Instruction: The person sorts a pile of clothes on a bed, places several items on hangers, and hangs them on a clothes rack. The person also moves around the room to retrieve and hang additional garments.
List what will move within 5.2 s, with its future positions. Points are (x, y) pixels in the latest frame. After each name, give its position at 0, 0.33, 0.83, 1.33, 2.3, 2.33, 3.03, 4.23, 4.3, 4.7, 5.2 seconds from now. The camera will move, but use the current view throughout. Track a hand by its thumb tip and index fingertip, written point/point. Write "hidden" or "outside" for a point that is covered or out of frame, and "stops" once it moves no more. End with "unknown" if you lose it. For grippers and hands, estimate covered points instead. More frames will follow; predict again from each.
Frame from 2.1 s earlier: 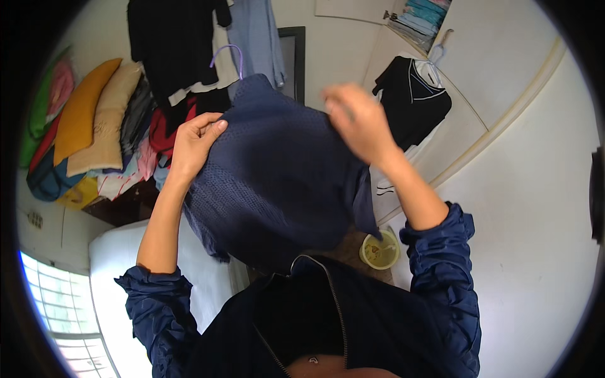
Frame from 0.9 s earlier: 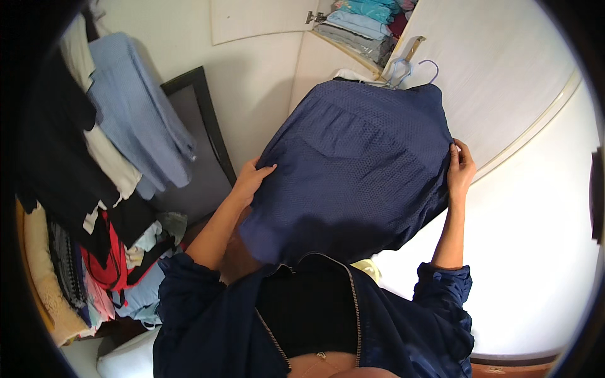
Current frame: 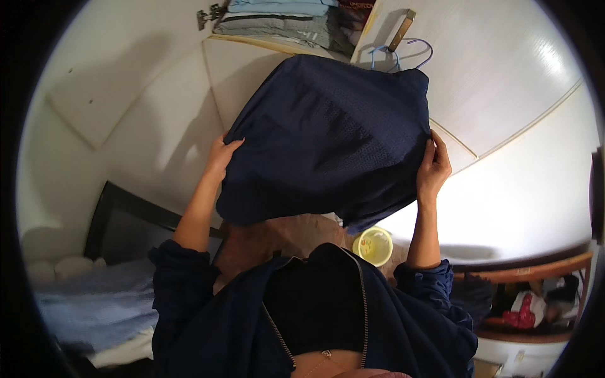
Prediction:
navy shirt on a purple hanger: (329, 140) (336, 136) (331, 156) (316, 133) hidden hidden hidden hidden hidden hidden hidden
left hand: (242, 138)/(239, 134) (255, 123)/(254, 120) (238, 157)/(235, 149) (254, 254)/(253, 250) (411, 311)/(411, 311) (411, 304)/(410, 304) (431, 315)/(429, 315) outside outside outside outside
right hand: (431, 142)/(432, 133) (423, 135)/(424, 126) (408, 149)/(414, 143) (335, 327)/(337, 327) outside outside outside outside outside outside outside

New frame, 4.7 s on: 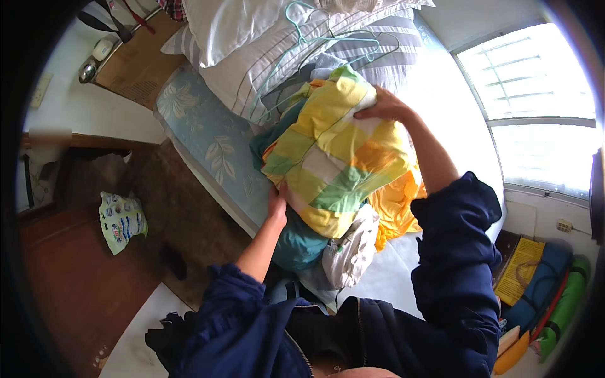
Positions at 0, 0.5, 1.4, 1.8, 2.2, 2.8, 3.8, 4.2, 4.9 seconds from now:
bundle of yellow-green, teal and pale blue laundry: (336, 156) (325, 226) (457, 301) (436, 283) (446, 282) stops
small gray printed pants: (321, 286) (321, 286) (321, 286) (321, 286) (321, 286) (321, 286) (357, 269) (428, 315) outside
green wire hanger: (345, 45) (345, 45) hidden hidden hidden (395, 118) (416, 285) (438, 339) outside
left hand: (283, 181)/(282, 177) (286, 247)/(294, 245) (413, 306)/(411, 303) (362, 298)/(362, 297) (293, 230)/(296, 219) (296, 203)/(296, 200) (348, 252)/(358, 256) (415, 288)/(416, 282) (462, 351)/(467, 339)
right hand: (359, 117)/(364, 94) (379, 254)/(381, 245) (465, 363)/(475, 351) (406, 318)/(411, 312) (370, 278)/(372, 270) (389, 134)/(401, 121) (393, 272)/(398, 269) (432, 322)/(429, 314) (468, 365)/(467, 354)

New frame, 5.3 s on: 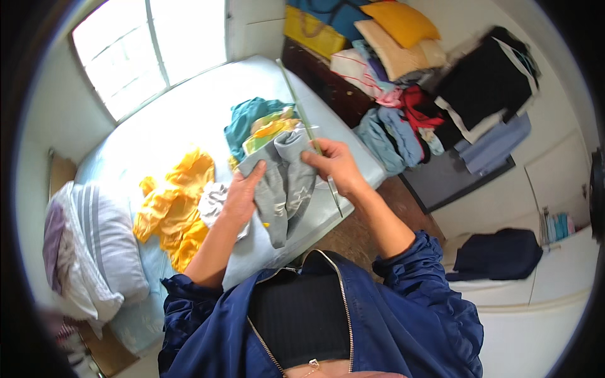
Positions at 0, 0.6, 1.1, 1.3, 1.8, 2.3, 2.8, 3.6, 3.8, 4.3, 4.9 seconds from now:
small gray printed pants: (282, 184) (413, 155) (448, 148) (450, 148) (441, 145) (426, 137) (417, 123) (426, 53) (426, 44) stops
green wire hanger: (310, 137) (467, 143) (493, 136) (496, 143) (494, 137) (469, 108) (453, 108) (459, 153) (445, 148) (425, 142) (370, 149)
left hand: (261, 162)/(266, 156) (418, 115)/(414, 118) (444, 119)/(454, 122) (442, 116)/(444, 117) (451, 114)/(446, 108) (419, 110)/(414, 105) (433, 110)/(427, 87) (446, 26)/(434, 14) (441, 76)/(436, 78) (348, 281)/(353, 280) (265, 237)/(268, 240)
right hand: (303, 157)/(302, 153) (465, 149)/(460, 147) (486, 140)/(483, 140) (490, 143)/(488, 143) (487, 142)/(485, 145) (462, 123)/(464, 128) (447, 109)/(444, 103) (456, 155)/(453, 156) (448, 158)/(444, 159) (430, 141)/(418, 142) (381, 154)/(376, 155)

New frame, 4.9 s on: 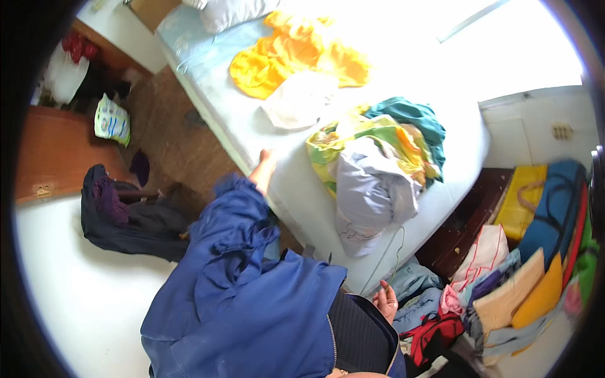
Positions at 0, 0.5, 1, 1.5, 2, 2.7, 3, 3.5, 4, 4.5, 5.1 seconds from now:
white T-shirt with green print: (299, 100) (303, 90) (351, 110) (390, 293) (347, 352) (243, 325) (213, 331) (250, 315) (231, 343) (263, 313) (252, 331)
green wire hanger: (389, 274) (382, 207) (387, 135) (478, 249) (487, 293) outside (274, 361) (329, 324) outside (358, 377) (327, 343)
left hand: (279, 147)/(277, 151) (295, 112)/(292, 114) (353, 125)/(364, 122) (367, 221)/(359, 194) (264, 349)/(294, 303) unknown
right hand: (383, 289)/(382, 282) (391, 223)/(385, 222) (360, 171)/(381, 143) (475, 240)/(470, 232) (497, 307)/(510, 258) outside outside (445, 375)/(442, 335) outside outside/(353, 355) (303, 346)/(315, 327)

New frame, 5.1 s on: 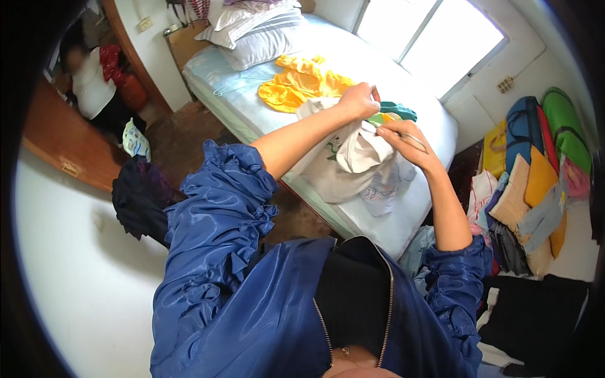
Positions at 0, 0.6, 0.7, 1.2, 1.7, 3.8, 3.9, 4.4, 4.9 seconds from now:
white T-shirt with green print: (345, 156) (328, 162) (327, 160) (319, 136) (313, 145) (481, 260) (486, 258) (517, 278) (541, 319)
green wire hanger: (392, 130) (380, 106) (385, 113) (396, 104) (367, 110) hidden hidden hidden hidden
left hand: (374, 108)/(374, 101) (354, 101)/(352, 104) (362, 106)/(358, 107) (383, 85)/(378, 89) (333, 80)/(330, 84) (454, 284)/(458, 273) (452, 286)/(457, 275) (477, 309)/(484, 304) (494, 317)/(500, 316)
right hand: (382, 133)/(382, 134) (432, 134)/(442, 126) (409, 148)/(418, 138) (343, 170)/(345, 164) (404, 191)/(404, 184) unknown

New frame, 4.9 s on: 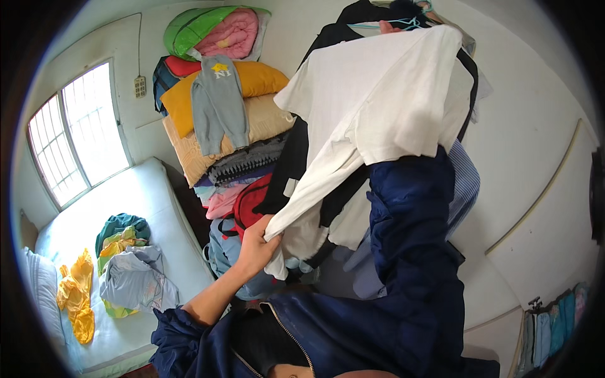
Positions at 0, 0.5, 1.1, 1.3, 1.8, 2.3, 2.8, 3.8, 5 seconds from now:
white T-shirt with green print: (373, 109) (381, 124) (384, 128) (372, 130) (349, 160) (332, 174) stops
green wire hanger: hidden (414, 41) (410, 47) (397, 48) (377, 74) hidden hidden hidden hidden
left hand: (276, 237)/(280, 223) (289, 240)/(295, 225) (276, 236)/(281, 220) (268, 249)/(273, 233) (268, 297)/(269, 289) (221, 339)/(217, 329) outside (92, 356)/(89, 355) (54, 296)/(58, 292)
right hand: (401, 31)/(394, 31) (422, 34)/(414, 34) (418, 39)/(413, 39) (403, 39)/(398, 41) (371, 128)/(357, 120) (326, 170)/(329, 155) (214, 323)/(214, 320) (149, 295)/(152, 296) (87, 305)/(91, 306)

